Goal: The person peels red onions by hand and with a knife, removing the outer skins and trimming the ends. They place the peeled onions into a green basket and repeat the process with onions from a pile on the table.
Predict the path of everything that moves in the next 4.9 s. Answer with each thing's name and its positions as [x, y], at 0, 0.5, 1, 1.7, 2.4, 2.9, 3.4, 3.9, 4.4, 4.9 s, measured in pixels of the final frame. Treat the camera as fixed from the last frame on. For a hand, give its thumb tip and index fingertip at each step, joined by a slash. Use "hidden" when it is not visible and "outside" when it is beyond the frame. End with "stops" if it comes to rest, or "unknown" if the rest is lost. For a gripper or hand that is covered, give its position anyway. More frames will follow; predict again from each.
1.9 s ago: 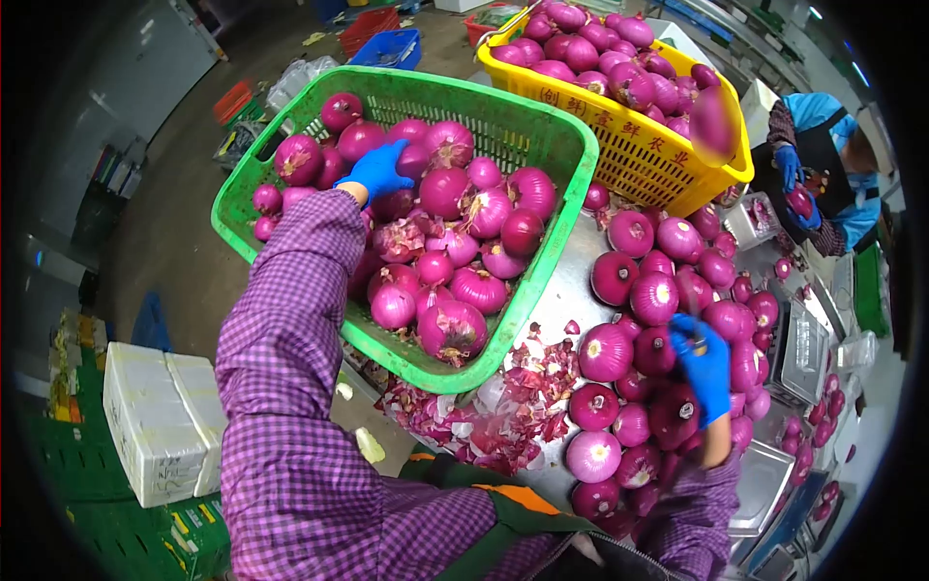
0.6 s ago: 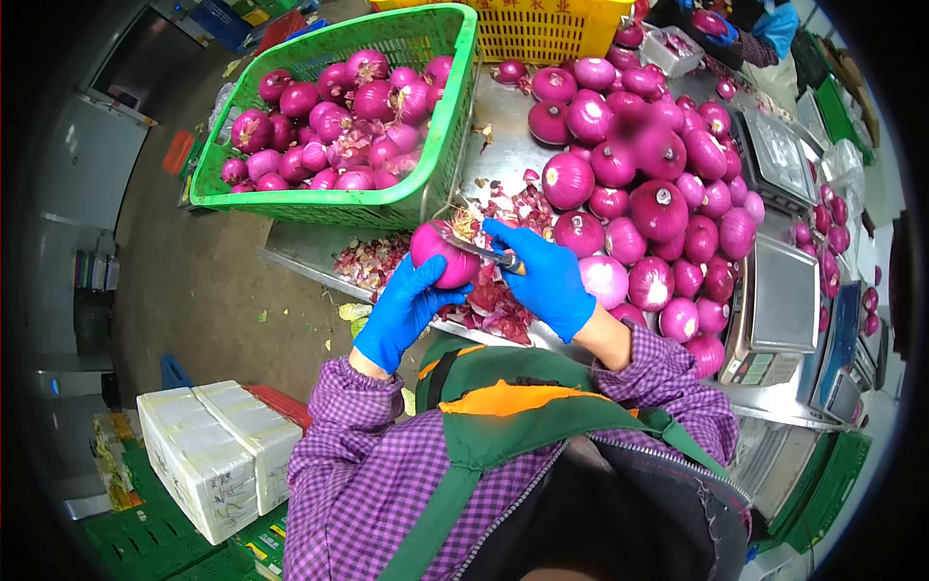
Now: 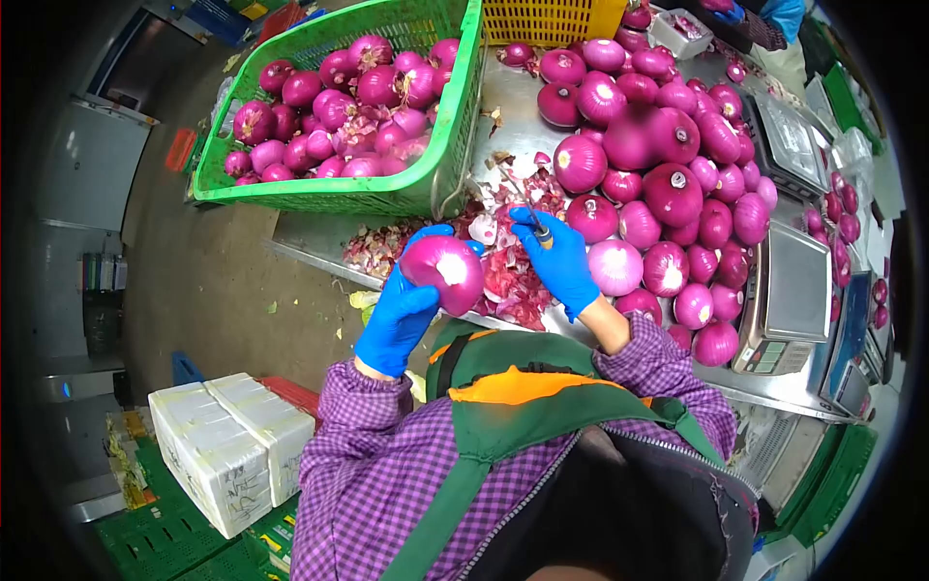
curved knife with wooden handle: [537, 227] [492, 263] [525, 233] [708, 159] [598, 121] [516, 107] [551, 159] [492, 167] [446, 225] [533, 215]
red onion: [441, 273] [456, 247] [479, 261] [666, 132] hidden hidden hidden hidden hidden hidden
red onion: [300, 87] [300, 87] [300, 87] [300, 87] [300, 87] [300, 85] [291, 68] [266, 147] [396, 256] [460, 282]
left hand: [424, 281]/[439, 229] [433, 243]/[462, 233] [448, 254]/[487, 246] [529, 255]/[544, 246] [276, 139]/[285, 133] [315, 92]/[284, 87] [307, 77]/[268, 64] [219, 187]/[270, 130] [353, 293]/[380, 230] [401, 271]/[458, 255]
right hand: [519, 230]/[518, 212] [503, 277]/[499, 243] [535, 250]/[527, 222] [684, 157]/[684, 136] [713, 101]/[712, 91] [515, 126]/[505, 144] [536, 178]/[525, 178] [482, 184]/[469, 134] [485, 242]/[446, 179] [510, 259]/[502, 197]

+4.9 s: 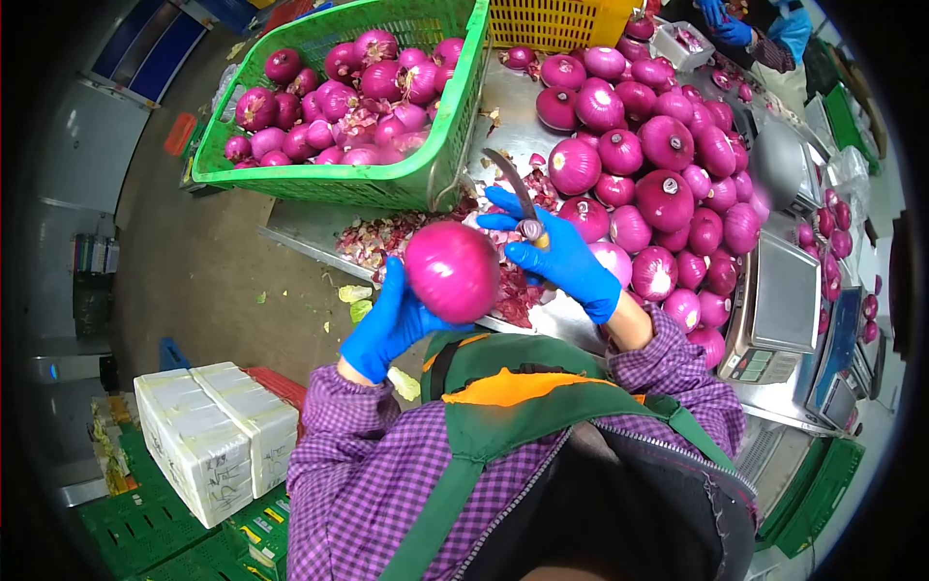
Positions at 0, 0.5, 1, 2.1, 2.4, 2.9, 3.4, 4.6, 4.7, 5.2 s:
curved knife with wooden handle: [525, 208] [530, 221] [491, 281] [535, 269] [508, 269] [518, 303] [575, 265] hidden hidden [598, 114]
red onion: [451, 270] [452, 258] [470, 281] [462, 292] [468, 301] [480, 311] [492, 297] hidden hidden hidden
left hand: [395, 256]/[451, 245] [442, 300]/[440, 247] [466, 315]/[448, 256] [397, 295]/[460, 274] [405, 287]/[469, 276] [499, 334]/[516, 304] [471, 263]/[515, 268] [255, 132]/[245, 127] [255, 119]/[240, 110] [269, 111]/[245, 83]
right hand: [502, 249]/[497, 191] [508, 252]/[504, 236] [529, 279]/[496, 229] [512, 295]/[499, 253] [504, 292]/[494, 260] [539, 301]/[512, 266] [551, 300]/[535, 228] [733, 141]/[740, 120] [737, 144]/[742, 123] [582, 126]/[578, 121]

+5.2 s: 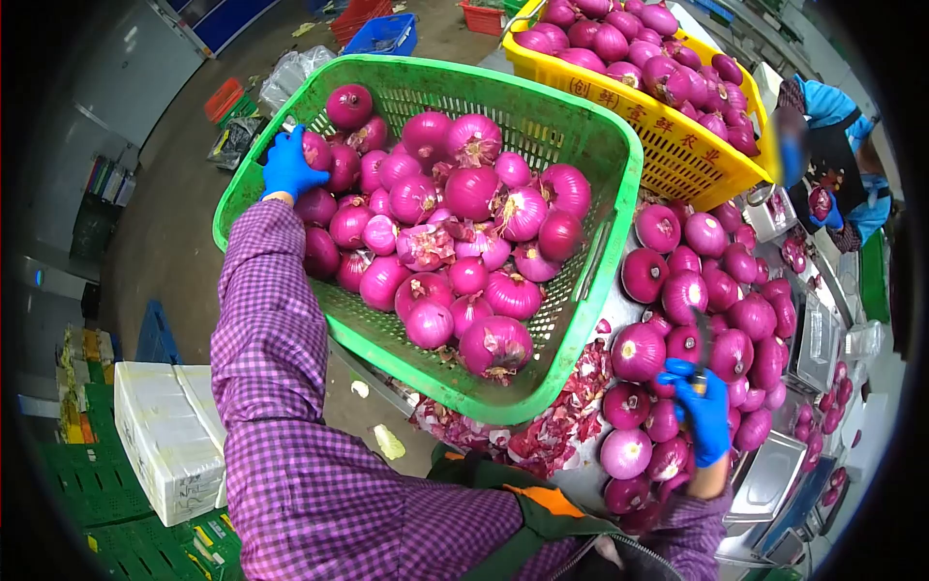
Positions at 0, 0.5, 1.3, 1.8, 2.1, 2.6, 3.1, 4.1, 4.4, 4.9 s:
curved knife with wooden handle: [700, 370] [626, 393] [614, 520] [566, 517] [587, 487] [571, 500] [562, 523] [536, 539] [535, 540] [554, 504]
red onion: [308, 153] [242, 326] [524, 481] [529, 461] [549, 472] [534, 479] [506, 499] [512, 520] [514, 523] [516, 531]
left hand: [323, 174]/[299, 123] [197, 350]/[245, 259] [472, 497]/[519, 447] [490, 481]/[517, 429] [526, 484]/[547, 439] [483, 463]/[543, 449] [470, 469]/[526, 473] [491, 484]/[541, 496] [490, 487]/[542, 500] [486, 502]/[539, 506]
right hand: [681, 381]/[677, 363] [576, 438]/[584, 372] [570, 536]/[586, 504] [584, 512]/[585, 507] [593, 486]/[593, 476] [593, 502]/[597, 473] [572, 522]/[573, 499] [566, 525]/[558, 503] [567, 519]/[558, 499] [581, 494]/[580, 474]

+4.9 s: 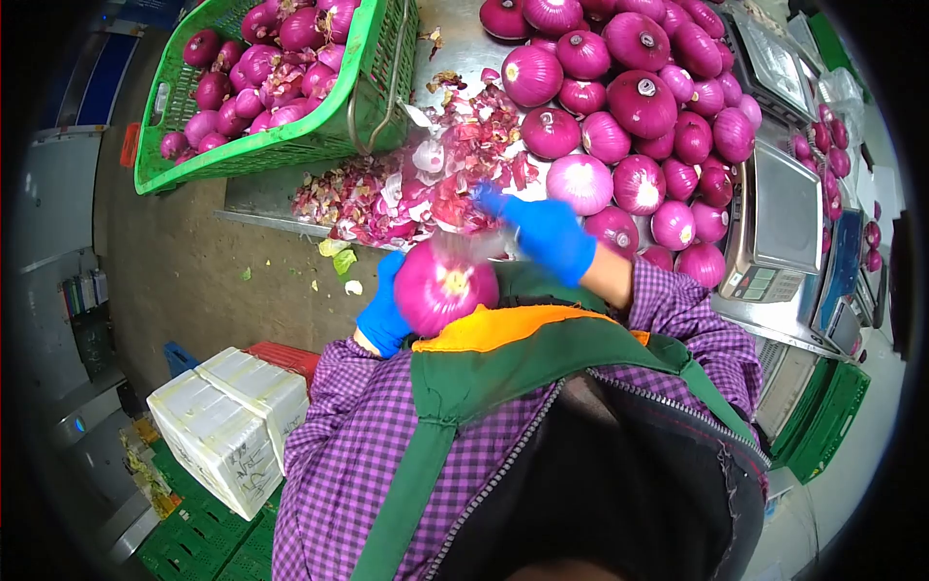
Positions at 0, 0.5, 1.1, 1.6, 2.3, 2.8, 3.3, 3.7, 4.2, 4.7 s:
curved knife with wooden handle: [483, 241] [471, 204] [451, 247] [472, 243] [508, 203] [500, 173] [501, 208] [462, 222] [470, 229] [477, 232]
red onion: [446, 288] [428, 266] [428, 247] [435, 255] [439, 257] [430, 247] [417, 231] [426, 237] stops
left hand: [381, 251]/[450, 239] [372, 284]/[408, 239] [393, 271]/[412, 237] [409, 274]/[421, 236] [420, 278]/[426, 237] [435, 282]/[404, 216] [409, 267]/[391, 201] [450, 276]/[392, 203] [460, 276]/[390, 200] [439, 280]/[395, 205]
right hand: [517, 223]/[485, 184] [467, 238]/[438, 207] [490, 244]/[451, 191] [500, 236]/[471, 186] [478, 224]/[468, 180] [478, 202]/[469, 169] [484, 212]/[471, 181] [496, 228]/[469, 177] [502, 228]/[478, 183] [503, 237]/[478, 193]

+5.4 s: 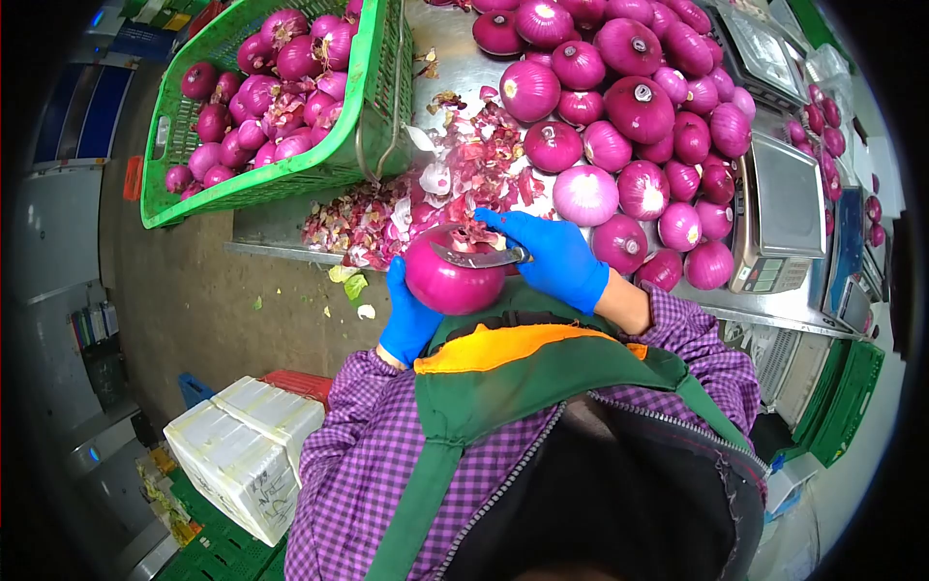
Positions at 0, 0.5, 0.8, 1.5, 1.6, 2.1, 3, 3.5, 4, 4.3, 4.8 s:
curved knife with wooden handle: [491, 259] [503, 221] [534, 193] [517, 199] [523, 197] [620, 218] [643, 209] [587, 202] [516, 168] [511, 174] [550, 114]
red onion: [454, 269] [456, 276] [448, 259] [445, 219] [444, 220] [602, 103] [461, 56] stops
red onion: [200, 80] [200, 80] [200, 80] [200, 80] [200, 80] [200, 80] [200, 80] [200, 80] [200, 80] [199, 75] [154, 82]
left hand: [395, 257]/[436, 232] [401, 234]/[473, 230] [372, 247]/[448, 208] [412, 246]/[417, 183] [415, 246]/[419, 183] [597, 102]/[583, 69] [492, 56]/[434, 40] [493, 171]/[476, 140] [194, 96]/[178, 95] [211, 83]/[185, 71] [141, 91]/[151, 80]
right hand: [514, 254]/[480, 213] [509, 224]/[483, 189] [501, 221]/[488, 190] [481, 211]/[478, 179] [481, 211]/[481, 192] [595, 240]/[581, 222] [618, 219]/[612, 212] [552, 242]/[550, 231] [486, 199]/[487, 208] [478, 199]/[477, 202] [532, 150]/[537, 108]

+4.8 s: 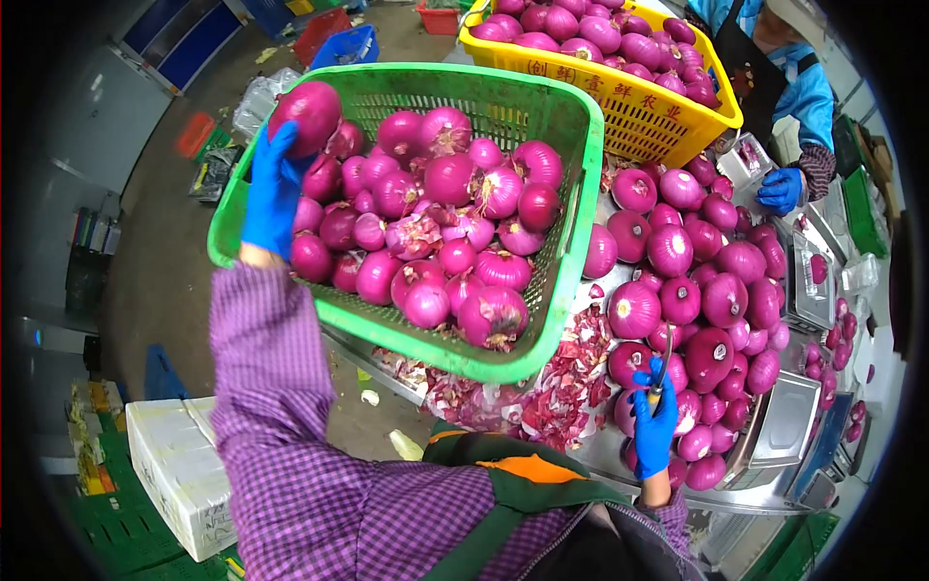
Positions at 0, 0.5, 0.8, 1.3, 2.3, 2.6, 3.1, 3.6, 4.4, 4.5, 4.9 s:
curved knife with wooden handle: [660, 373] [588, 436] [589, 457] [590, 489] [572, 460] [581, 447] [589, 421] [580, 457] [573, 468] [555, 483] [552, 468]
red onion: [305, 119] [520, 418] [571, 461] [561, 480] [562, 456] [564, 454] [553, 471] [518, 471] stops
left hand: [291, 129]/[300, 110] [535, 480]/[495, 361] [574, 511]/[557, 419] [548, 483]/[584, 455] [572, 493]/[552, 421] [576, 490]/[558, 421] [559, 505]/[546, 435] [498, 499]/[516, 443] [530, 509]/[541, 469] [536, 508]/[538, 473] [541, 508]/[541, 470]
right hand: [636, 396]/[653, 364] [593, 448]/[625, 411] [602, 468]/[633, 439] [609, 486]/[617, 468] [598, 464]/[604, 435] [597, 455]/[608, 424] [607, 429]/[614, 403] [556, 485]/[554, 459] [569, 472]/[571, 446] [561, 487]/[564, 459] [562, 468]/[558, 441]

